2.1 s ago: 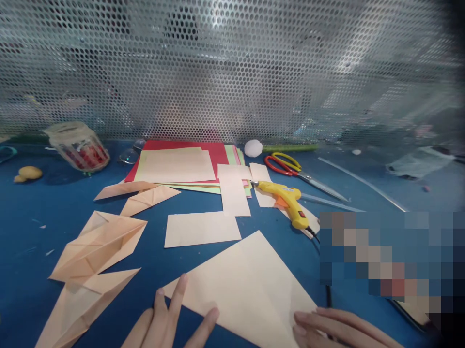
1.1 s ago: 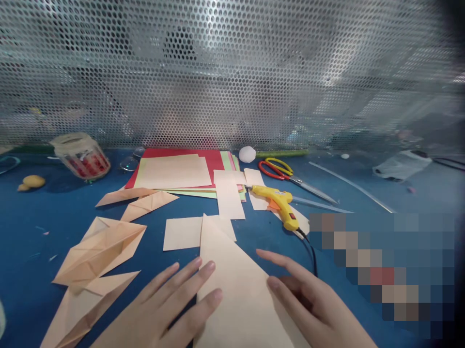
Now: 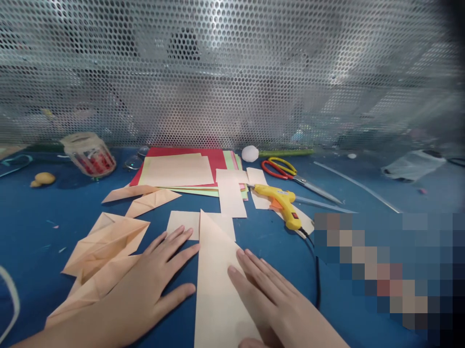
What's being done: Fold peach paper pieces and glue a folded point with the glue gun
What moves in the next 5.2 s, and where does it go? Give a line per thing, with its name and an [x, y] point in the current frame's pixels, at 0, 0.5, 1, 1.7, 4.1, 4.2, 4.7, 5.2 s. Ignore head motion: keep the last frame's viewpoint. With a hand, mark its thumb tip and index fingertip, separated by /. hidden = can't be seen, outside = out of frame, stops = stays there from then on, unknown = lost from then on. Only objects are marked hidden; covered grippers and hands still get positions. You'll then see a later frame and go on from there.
peach paper sheet: [222, 290] [222, 295] [221, 293] [219, 265] [235, 272] [236, 273] [236, 276] [238, 280]
long pointed peach origami piece: [89, 290] [92, 279] [105, 262] [106, 257] stops
wide folded peach origami piece: [108, 242] [108, 242] [136, 230] [119, 218] stops
left hand: [192, 282]/[202, 245] [191, 253]/[198, 260] [194, 191]/[191, 179] [232, 320]/[258, 312] [218, 290]/[229, 288] [212, 280]/[221, 267] [209, 293]/[242, 292] [218, 283]/[228, 300]
right hand: [239, 342]/[226, 270] [246, 330]/[226, 272] [249, 324]/[224, 272] [258, 308]/[232, 275] [260, 288]/[258, 296] [263, 277]/[252, 264] [277, 290]/[256, 295] [274, 287]/[258, 299]

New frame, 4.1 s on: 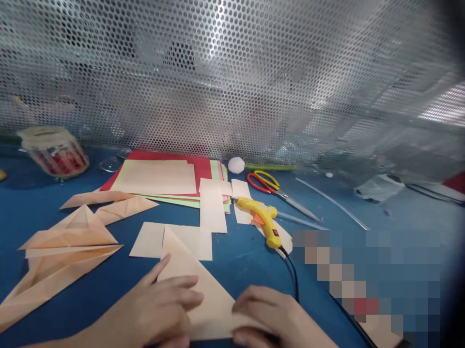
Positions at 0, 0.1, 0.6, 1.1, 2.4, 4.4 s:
peach paper sheet: [207, 300] [207, 301] [207, 305] [209, 311] stops
left hand: [184, 325]/[198, 321] [178, 311]/[191, 293] [171, 330]/[210, 328] [185, 315]/[194, 338] [178, 314]/[200, 343] [190, 340]/[215, 344]
right hand: [232, 322]/[230, 332] [237, 307]/[227, 290] [252, 323]/[227, 332] [249, 320]/[230, 335] [252, 319]/[231, 340] unknown

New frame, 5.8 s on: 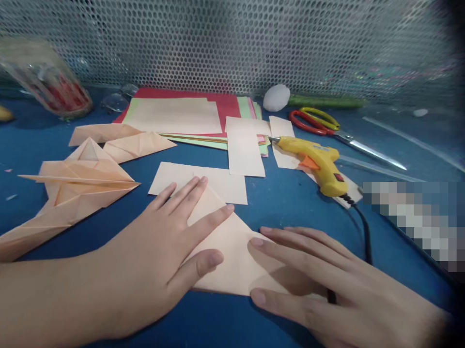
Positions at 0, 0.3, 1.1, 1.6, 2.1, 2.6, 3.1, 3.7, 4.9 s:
peach paper sheet: [234, 256] [233, 257] [241, 256] [244, 256] [242, 257] [238, 257] [237, 257] [233, 256] [228, 257]
left hand: [214, 249]/[232, 210] [216, 248]/[232, 211] [226, 273]/[237, 221] [219, 259]/[244, 224] [225, 260]/[248, 227] [223, 260]/[244, 221] [232, 281]/[242, 221] [234, 285]/[241, 222] [201, 270]/[236, 224]
right hand: [294, 294]/[245, 292] [298, 301]/[248, 298] [285, 261]/[290, 258] [302, 259]/[277, 263] unknown

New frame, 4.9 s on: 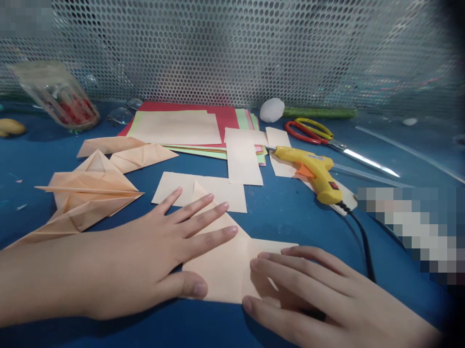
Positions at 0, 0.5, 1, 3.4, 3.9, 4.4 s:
peach paper sheet: [229, 265] [231, 250] [244, 250] [244, 259] [235, 261] [236, 264]
left hand: [204, 278]/[237, 232] [206, 287]/[246, 264] [209, 305]/[251, 305] [229, 299]/[232, 303] unknown
right hand: [282, 304]/[245, 306] [283, 305]/[252, 307] [289, 294]/[273, 295] [310, 292]/[299, 292] [312, 296]/[289, 290] [300, 287]/[273, 233]

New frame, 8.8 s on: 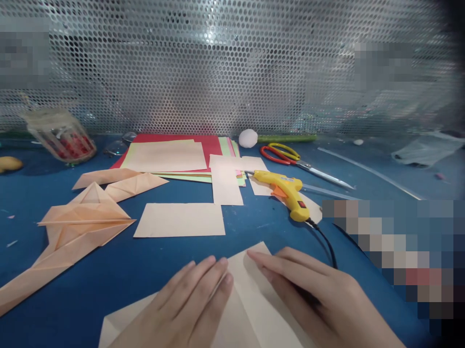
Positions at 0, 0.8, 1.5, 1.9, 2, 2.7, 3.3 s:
peach paper sheet: [236, 309] [232, 304] [232, 303] [231, 302] [231, 301] [232, 302] [237, 302]
left hand: [191, 310]/[228, 282] [224, 320]/[221, 260] [216, 309]/[229, 260] [217, 308]/[223, 265] [216, 309]/[223, 263] [219, 311]/[230, 267] unknown
right hand: [270, 274]/[242, 265] [264, 252]/[243, 242] [262, 271]/[247, 284] [267, 273]/[241, 260] [266, 274]/[240, 260] [276, 279]/[244, 262] [278, 275]/[249, 259]

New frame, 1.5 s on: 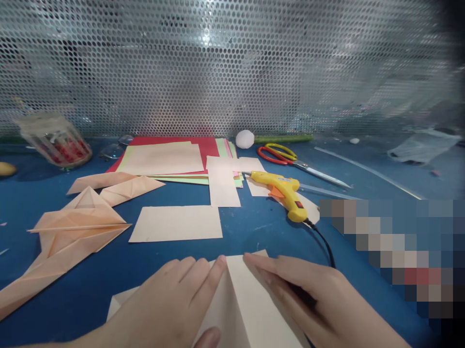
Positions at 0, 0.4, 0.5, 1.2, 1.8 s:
right hand: [259, 274]/[244, 289] [264, 277]/[238, 264] [264, 278]/[237, 263] [274, 282]/[241, 265] [276, 278]/[246, 262]

